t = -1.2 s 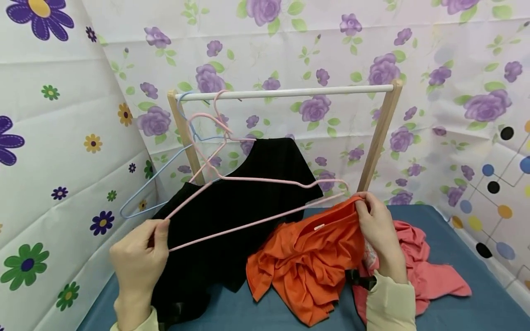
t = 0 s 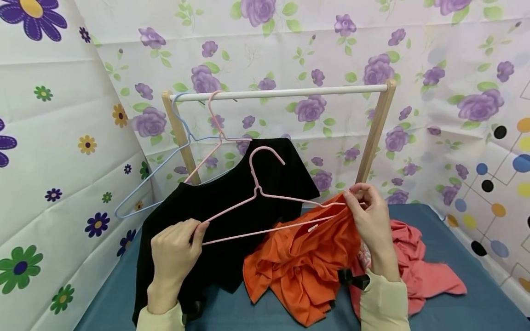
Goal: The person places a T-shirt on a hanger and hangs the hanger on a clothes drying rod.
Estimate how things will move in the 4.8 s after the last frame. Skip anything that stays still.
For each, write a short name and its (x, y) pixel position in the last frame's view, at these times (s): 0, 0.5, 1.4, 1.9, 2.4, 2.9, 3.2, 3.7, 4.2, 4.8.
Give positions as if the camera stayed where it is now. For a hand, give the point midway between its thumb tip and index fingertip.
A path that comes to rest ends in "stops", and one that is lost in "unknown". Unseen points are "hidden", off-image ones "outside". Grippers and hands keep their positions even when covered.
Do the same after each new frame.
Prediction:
pink wire hanger: (259, 192) (257, 186) (254, 187) (256, 190) (260, 189) (265, 190) (271, 191) (281, 198) (302, 201) (325, 193)
left hand: (203, 227) (204, 224) (204, 226) (205, 225) (208, 226) (215, 227) (221, 229) (229, 231) (247, 230) (239, 225)
right hand: (343, 190) (338, 195) (337, 205) (326, 213) (319, 210) (309, 205) (305, 204) (295, 207) (293, 214) (313, 207)

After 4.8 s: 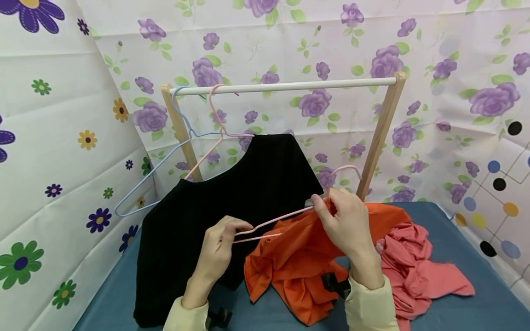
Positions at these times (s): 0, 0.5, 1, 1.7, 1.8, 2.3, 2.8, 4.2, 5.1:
pink wire hanger: (330, 191) (346, 189) (348, 188) (359, 186) (357, 187) (346, 189) (336, 192) (311, 197) (292, 196)
left hand: (240, 223) (250, 223) (279, 253) (244, 233) (240, 231) (244, 230) (259, 231) (280, 217) (261, 211)
right hand: (317, 205) (326, 199) (328, 196) (343, 197) (341, 198) (334, 203) (324, 204) (299, 209) (327, 205)

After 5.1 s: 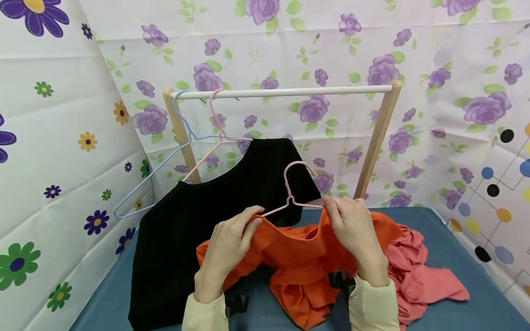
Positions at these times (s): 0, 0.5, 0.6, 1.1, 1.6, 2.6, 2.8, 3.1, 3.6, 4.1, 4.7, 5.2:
pink wire hanger: (291, 200) (292, 192) (289, 191) (288, 188) (278, 186) (270, 182) (269, 181) (265, 177) (254, 162) (244, 141) (235, 124) (245, 136)
orange T-shirt: (298, 260) (295, 252) (294, 251) (291, 250) (286, 248) (283, 245) (281, 244) (280, 241) (274, 229) (265, 222) (258, 212) (259, 218)
left hand: (259, 214) (244, 214) (243, 214) (238, 217) (229, 219) (222, 217) (221, 217) (216, 215) (208, 207) (195, 185) (193, 170) (203, 176)
right hand: (325, 208) (334, 206) (334, 206) (336, 208) (340, 199) (352, 188) stops

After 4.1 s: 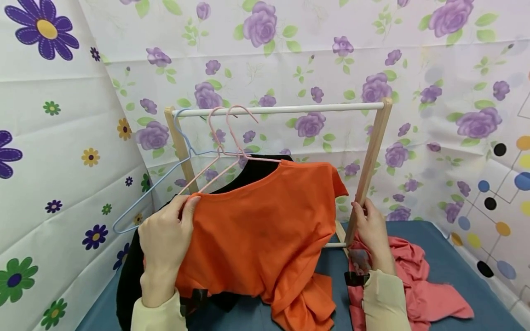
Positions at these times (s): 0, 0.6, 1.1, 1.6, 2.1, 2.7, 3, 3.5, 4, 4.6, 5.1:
pink wire hanger: (243, 154) (234, 137) (243, 149) (238, 149) stops
orange T-shirt: (263, 234) (256, 225) (257, 230) (253, 231) (251, 232) (247, 234) stops
blue wire hanger: (191, 154) (191, 154) (191, 154) (191, 154) (191, 154) (191, 154) (191, 154) (191, 153) (190, 153) (177, 144) (155, 148)
left hand: (194, 198) (192, 182) (202, 188) (199, 192) (195, 198) (169, 196) (152, 189) (152, 192) (147, 197) (133, 196) (112, 207)

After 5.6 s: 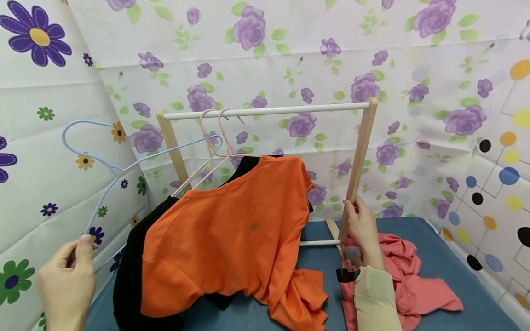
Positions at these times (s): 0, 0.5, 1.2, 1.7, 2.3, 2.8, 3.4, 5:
blue wire hanger: (119, 172) (74, 181) (81, 179) (146, 178) (189, 183) (203, 186) (218, 189) (261, 207)
pink T-shirt: (402, 279) (402, 279) (402, 279) (402, 279) (402, 279) (402, 279) (402, 279) (369, 284)
left hand: (94, 238) (60, 254) (68, 251) (116, 242) (147, 236) (161, 237) (173, 237) (208, 240)
right hand: (340, 198) (341, 198) (346, 199) (355, 204) (360, 216) (368, 236) (361, 229) (347, 222)

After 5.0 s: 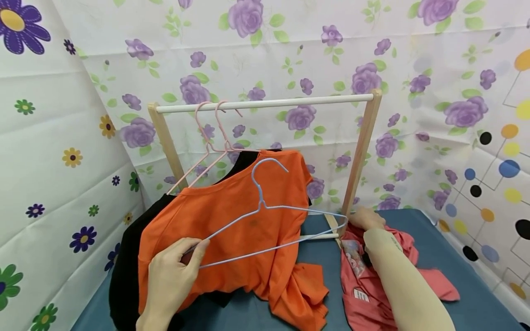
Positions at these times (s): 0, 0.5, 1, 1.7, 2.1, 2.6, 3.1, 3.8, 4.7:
blue wire hanger: (262, 205) (272, 209) (282, 211) (289, 197) (281, 187) (264, 180) (269, 179) (265, 184) (260, 186)
pink T-shirt: (369, 278) (372, 277) (382, 268) (385, 259) (385, 253) (366, 245) (368, 244) (375, 247) (385, 255)
left hand: (207, 240) (216, 243) (227, 244) (236, 235) (232, 231) (220, 229) (224, 230) (218, 228) (212, 228)
right hand: (345, 216) (356, 212) (372, 199) (392, 176) (390, 169) (380, 172) (391, 182) (373, 196) (367, 204)

